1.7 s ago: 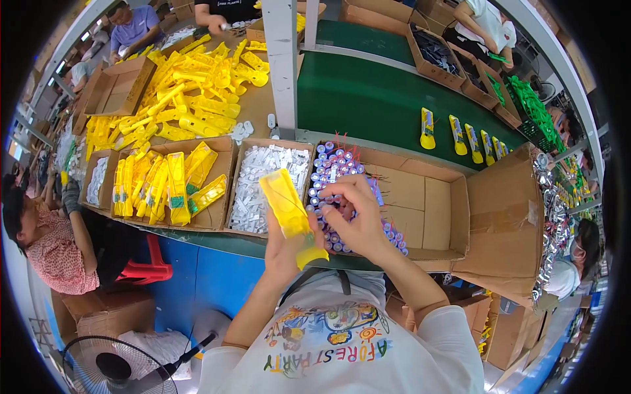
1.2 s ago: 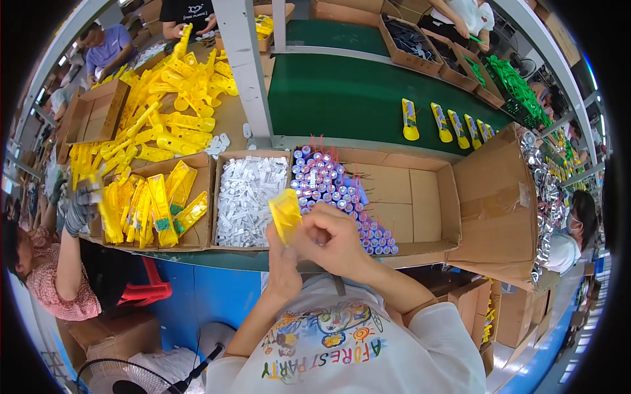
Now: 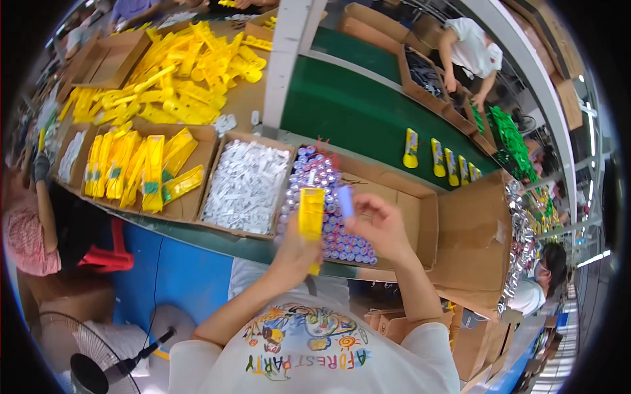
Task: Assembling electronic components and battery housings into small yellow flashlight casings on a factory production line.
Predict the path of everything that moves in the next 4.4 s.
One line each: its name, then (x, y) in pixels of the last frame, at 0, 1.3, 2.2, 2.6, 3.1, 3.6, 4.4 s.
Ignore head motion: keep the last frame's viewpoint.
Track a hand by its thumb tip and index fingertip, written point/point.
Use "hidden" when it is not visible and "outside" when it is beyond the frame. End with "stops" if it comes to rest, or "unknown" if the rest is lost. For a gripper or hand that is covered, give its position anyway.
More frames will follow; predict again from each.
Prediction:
yellow flashlight casing: (312, 225) (259, 228) (275, 223) (295, 223) (309, 217) (401, 144) (411, 145)
yellow flashlight casing: (153, 173) (153, 173) (153, 173) (153, 173) (153, 173) (150, 158) (271, 213)
purple cylindrical battery: (346, 202) (264, 215) (282, 216) (300, 220) (313, 222) (354, 188) (412, 138)
small white plastic piece: hidden (267, 182) (271, 187) (294, 192) (307, 183) hidden hidden
left hand: (311, 243)/(309, 213) (254, 224)/(258, 209) (280, 231)/(279, 208) (299, 229)/(286, 199) (308, 230)/(294, 198) (158, 179)/(146, 163) (279, 238)/(276, 196)
right hand: (347, 217)/(350, 197) (273, 186)/(267, 176) (275, 203)/(267, 189) (292, 212)/(283, 197) (316, 192)/(308, 189) (399, 123)/(409, 117) (298, 218)/(297, 212)

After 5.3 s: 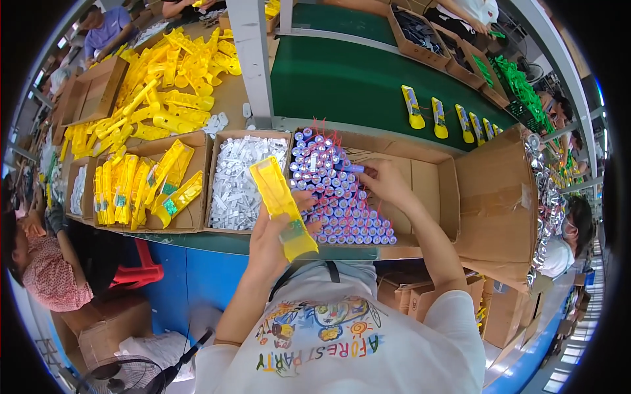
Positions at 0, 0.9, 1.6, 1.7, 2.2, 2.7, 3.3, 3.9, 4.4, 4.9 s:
yellow flashlight casing: (282, 206) (279, 216) (301, 122) outside hidden hidden hidden hidden hidden hidden
yellow flashlight casing: (178, 198) (178, 198) (178, 198) (178, 198) (187, 197) (260, 212) (266, 207) (287, 205) (304, 231) (281, 251)
purple cylindrical battery: (353, 168) (325, 173) (317, 187) (317, 187) (317, 187) (317, 187) (317, 187) (302, 213) (307, 234) (284, 255)
left hand: (287, 215)/(286, 185) (287, 225)/(280, 199) (271, 180)/(249, 143) (210, 184)/(191, 154) (175, 201)/(174, 192) (254, 205)/(266, 188) (276, 226)/(262, 194) (300, 230)/(282, 193) (309, 248)/(303, 222) (289, 272)/(283, 235)
right hand: (359, 175)/(361, 170) (338, 187)/(332, 171) (348, 168)/(354, 114) (468, 36)/(481, 4) outside (300, 230)/(279, 230) (290, 238)/(294, 233) (298, 231)/(315, 216) (310, 163)/(306, 179) (306, 208)/(304, 208)

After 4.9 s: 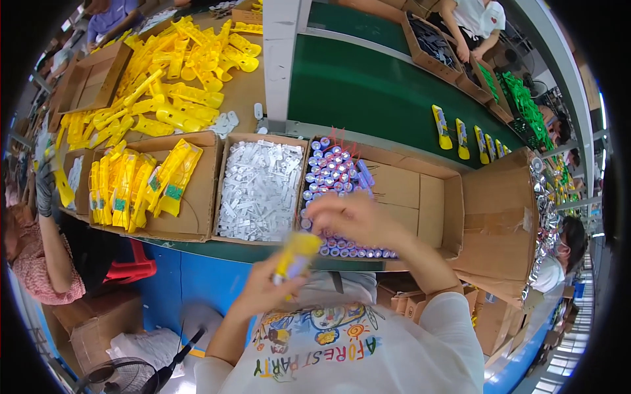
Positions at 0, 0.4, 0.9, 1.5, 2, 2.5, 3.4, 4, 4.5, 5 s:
yellow flashlight casing: (294, 262) (301, 244) (316, 238) (316, 233) (433, 126) (445, 131) stops
yellow flashlight casing: (169, 165) (169, 165) (169, 165) (169, 165) (148, 183) (195, 172) (320, 218) (300, 217) (319, 219) (325, 223)
purple cylindrical battery: (296, 266) (300, 236) (318, 234) (319, 230) (435, 120) (444, 124) stops
purple cylindrical battery: hidden hidden hidden hidden hidden hidden (375, 177) (375, 177) (372, 174) (334, 225)
small white plastic piece: hidden (340, 208) (329, 193) (323, 199) hidden hidden hidden hidden hidden hidden
left hand: (300, 283)/(295, 245) (304, 249)/(310, 225) (323, 249)/(320, 229) (323, 247)/(318, 221) (167, 182)/(154, 163) (210, 190)/(194, 174) (327, 246)/(321, 206) (316, 249)/(302, 204) (320, 237)/(319, 215) (327, 242)/(323, 218)
right hand: (323, 221)/(320, 221) (350, 209)/(345, 202) (333, 202)/(329, 190) (334, 206)/(338, 196) (441, 100)/(439, 95) (373, 187)/(362, 166) (333, 242)/(338, 232) (337, 229)/(340, 220) (359, 187)/(363, 182) (332, 227)/(335, 218)

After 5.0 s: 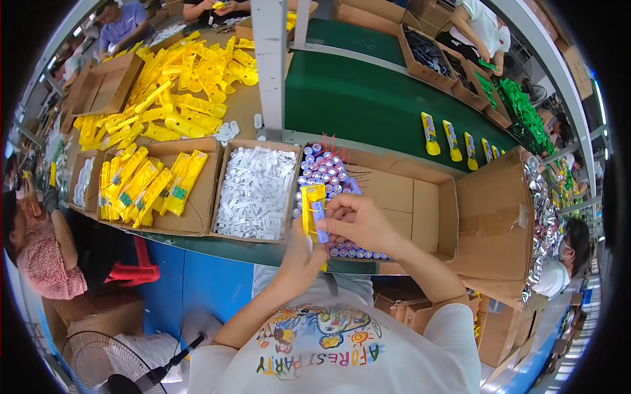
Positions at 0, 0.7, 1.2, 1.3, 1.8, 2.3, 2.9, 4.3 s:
yellow flashlight casing: (314, 223) (252, 243) (276, 230) (282, 227) (419, 137) (419, 131) stops
yellow flashlight casing: (186, 182) (186, 182) (186, 182) (186, 182) (178, 179) (271, 210) (306, 220) (241, 225)
purple cylindrical battery: (320, 222) (247, 236) (276, 222) (282, 221) (421, 130) (419, 124) stops
left hand: (319, 242)/(315, 220) (260, 257)/(256, 227) (285, 238)/(287, 226) (293, 239)/(293, 225) (177, 194)/(172, 171) (287, 225)/(282, 198) (305, 234)/(304, 212) (249, 235)/(234, 213)
right hand: (323, 228)/(326, 219) (277, 198)/(276, 191) (279, 199)/(296, 193) (287, 192)/(296, 184) (417, 105)/(415, 101) (312, 229)/(305, 218) (315, 236)/(322, 233) (269, 201)/(271, 197)

